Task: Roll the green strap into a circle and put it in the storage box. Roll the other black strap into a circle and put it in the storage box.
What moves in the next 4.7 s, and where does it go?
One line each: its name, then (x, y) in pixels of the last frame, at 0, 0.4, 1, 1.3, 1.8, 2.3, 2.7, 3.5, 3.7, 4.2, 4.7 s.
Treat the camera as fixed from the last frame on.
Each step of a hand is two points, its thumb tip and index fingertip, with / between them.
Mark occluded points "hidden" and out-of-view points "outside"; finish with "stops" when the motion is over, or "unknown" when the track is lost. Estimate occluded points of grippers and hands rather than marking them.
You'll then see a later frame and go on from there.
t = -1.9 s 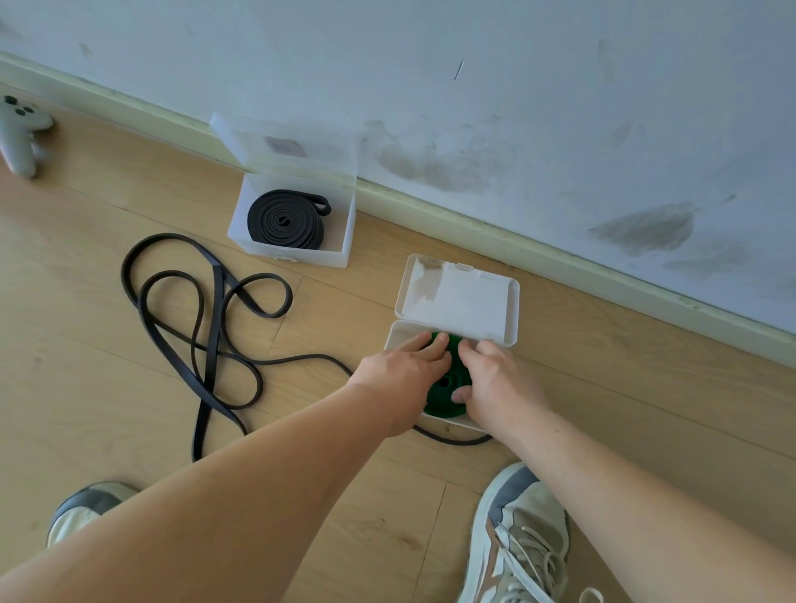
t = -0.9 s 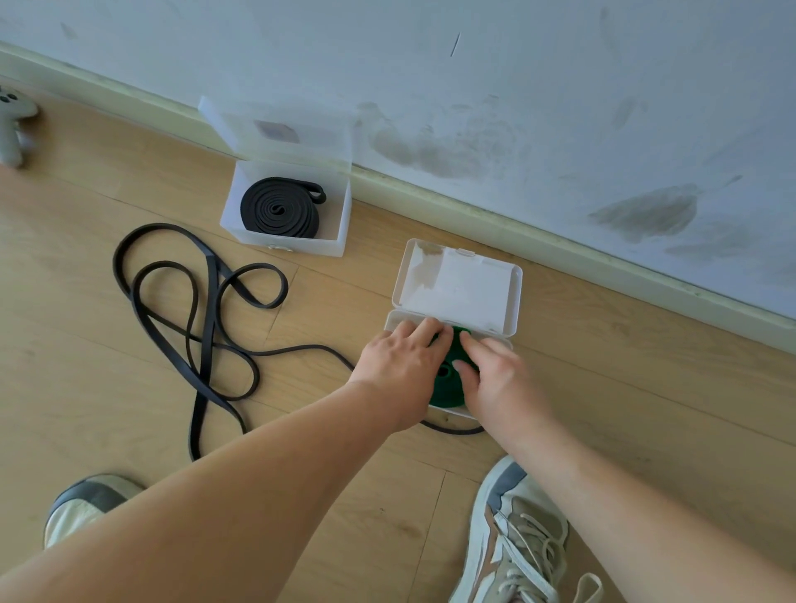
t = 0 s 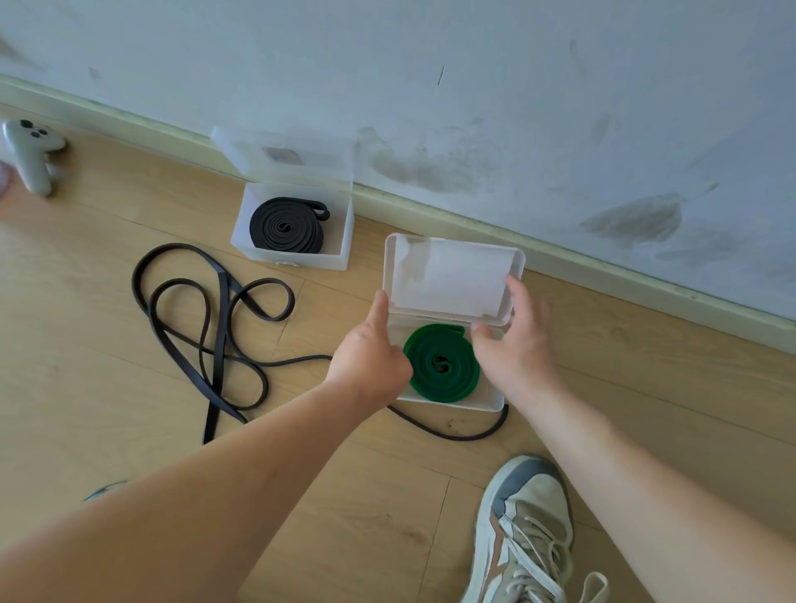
coiled green strap: (442, 363) (445, 312) stops
clear storage box with white label: (448, 327) (448, 295) stops
long black strap: (220, 336) (220, 336) (227, 364) (156, 325) hidden hidden hidden hidden hidden hidden hidden
left hand: (388, 349)/(381, 284) (371, 317)/(373, 271) (346, 390)/(343, 388) (319, 382)/(297, 362) unknown
right hand: (479, 321)/(504, 277) (474, 325)/(486, 290) (367, 413)/(372, 384) (350, 338)/(352, 366) (392, 268)/(367, 404) unknown

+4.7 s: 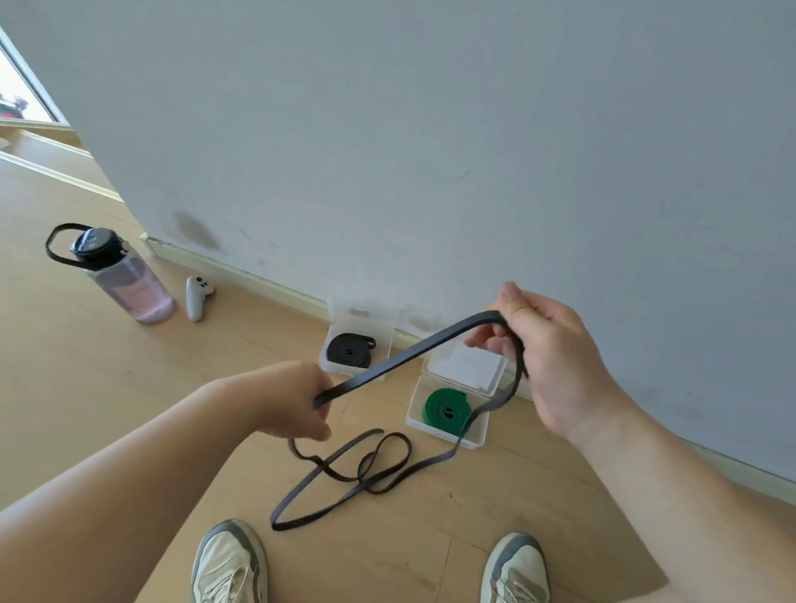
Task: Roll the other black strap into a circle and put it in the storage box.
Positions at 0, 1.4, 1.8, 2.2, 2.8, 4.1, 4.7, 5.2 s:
long black strap: (410, 353) (417, 358) (418, 361) (420, 371) (430, 359) (417, 379) (415, 362) (439, 325)
left hand: (333, 431)/(317, 426) (411, 353)/(435, 333) (351, 438)/(354, 441) (422, 374)/(444, 357) (305, 417)/(312, 428) (422, 384)/(444, 346) (394, 354)/(389, 371) (418, 344)/(428, 320)
right hand: (503, 286)/(481, 331) (445, 326)/(422, 332) (500, 296)/(495, 332) (445, 339)/(422, 353) (540, 304)/(536, 340) (425, 352)/(434, 385) (499, 322)/(485, 343) (452, 344)/(437, 317)

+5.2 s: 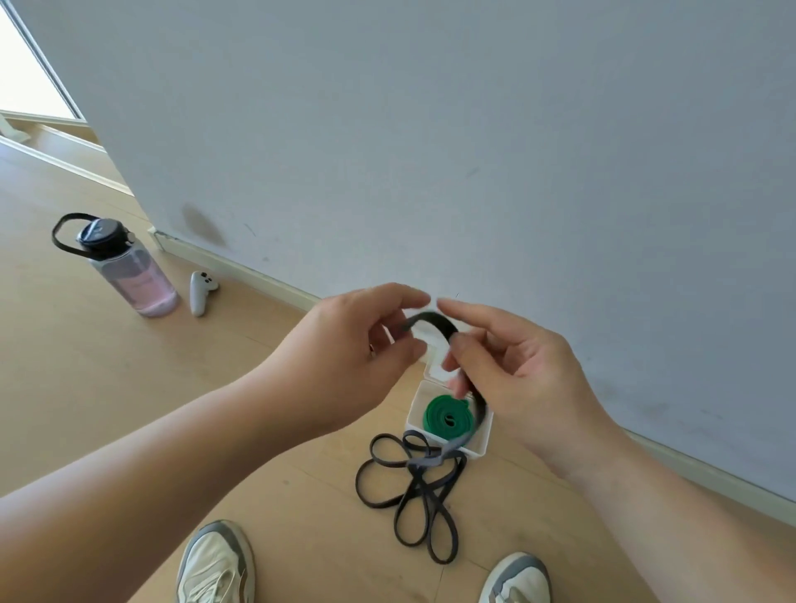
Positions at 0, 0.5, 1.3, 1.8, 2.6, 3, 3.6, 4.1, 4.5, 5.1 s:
long black strap: (439, 322) (443, 317) (430, 329) (440, 337) (423, 359) (453, 343) (451, 328) (448, 324) (444, 320) (447, 314)
left hand: (416, 341)/(428, 316) (417, 322)/(443, 303) (398, 321)/(432, 325) (420, 330)/(435, 324) (434, 370)/(406, 356) (434, 339)/(464, 323) (448, 336)/(425, 337) (433, 328)/(448, 311) (448, 334)/(413, 327) (438, 324)/(444, 303)
right hand: (453, 343)/(437, 313) (465, 329)/(459, 334) (451, 347)/(441, 330) (457, 340)/(443, 338) (437, 373)/(436, 366) (464, 346)/(457, 349) (464, 338)/(459, 337) (470, 328)/(458, 324) (458, 337)/(456, 337) (471, 320)/(456, 322)

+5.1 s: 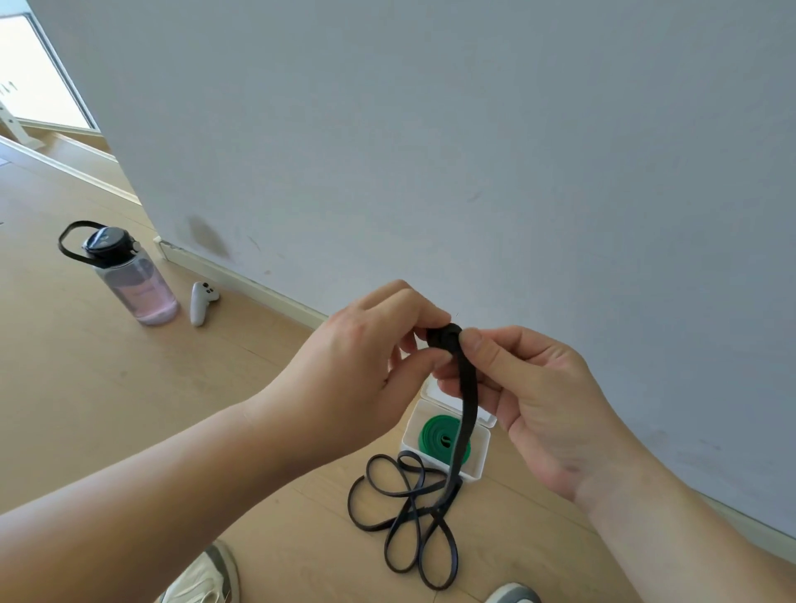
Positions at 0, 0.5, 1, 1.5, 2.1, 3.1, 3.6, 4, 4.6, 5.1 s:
long black strap: (446, 338) (451, 355) (448, 334) (434, 377) (449, 327) (452, 355) (447, 334) (434, 375) (452, 361) (442, 327)
left hand: (436, 348)/(443, 327) (446, 360)/(438, 357) (438, 340)/(431, 329) (429, 375)/(457, 345) (439, 336)/(441, 303) (445, 360)/(432, 353) (448, 361)/(432, 317) (438, 380)/(446, 356) (438, 376)/(437, 343) (419, 328)/(418, 316)
right hand: (470, 345)/(454, 346) (462, 362)/(469, 365) (457, 353)/(460, 327) (462, 370)/(454, 357) (456, 351)/(466, 335) (468, 359)/(461, 340) (475, 351)/(471, 330) (456, 367)/(431, 360) (475, 357)/(458, 349) (467, 350)/(471, 332)

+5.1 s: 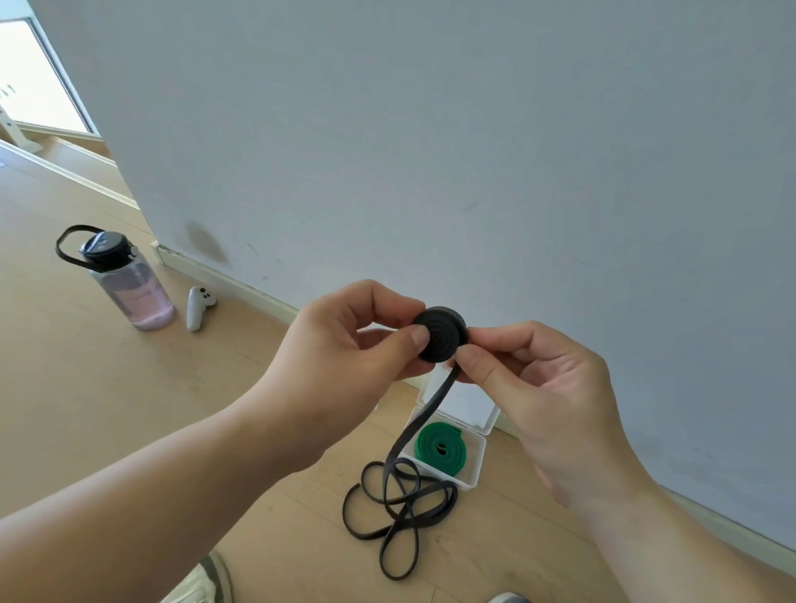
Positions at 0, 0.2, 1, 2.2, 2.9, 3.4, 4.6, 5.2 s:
long black strap: (439, 334) (440, 334) (446, 371) (445, 373) (442, 380) (446, 373) (442, 341) (443, 341)
left hand: (417, 336)/(416, 324) (418, 335)/(415, 327) (434, 371)/(446, 342) (436, 376)/(446, 329) (426, 379)/(446, 358) (429, 365)/(422, 359) (408, 337)/(427, 314) (422, 342)/(419, 326)
right hand: (464, 357)/(468, 340) (461, 364)/(465, 343) (461, 369)/(459, 352) (468, 368)/(443, 352) (465, 371)/(445, 364) (464, 369)/(450, 358) (466, 354)/(469, 327) (463, 356)/(471, 326)

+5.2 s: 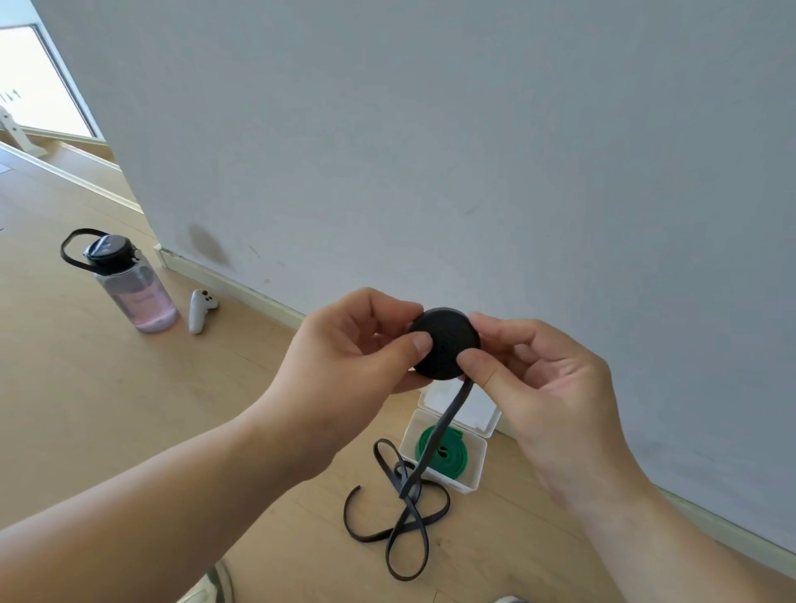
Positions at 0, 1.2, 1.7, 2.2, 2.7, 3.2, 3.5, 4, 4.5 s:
long black strap: (444, 343) (444, 356) (472, 358) (445, 364) (436, 361) (428, 346) (427, 352) (431, 334) (436, 367)
left hand: (423, 344)/(419, 328) (425, 345)/(424, 335) (455, 337)/(451, 319) (426, 359)/(436, 336) (419, 345)/(420, 330) (407, 331)/(417, 309) (405, 342)/(399, 329) (399, 325)/(415, 291) (417, 359)/(413, 343)
right hand: (464, 357)/(471, 328) (463, 356)/(470, 332) (488, 339)/(492, 322) (462, 348)/(444, 341) (459, 354)/(445, 345) (452, 336)/(458, 320) (457, 346)/(442, 328) (460, 336)/(460, 308) (462, 344)/(429, 339)

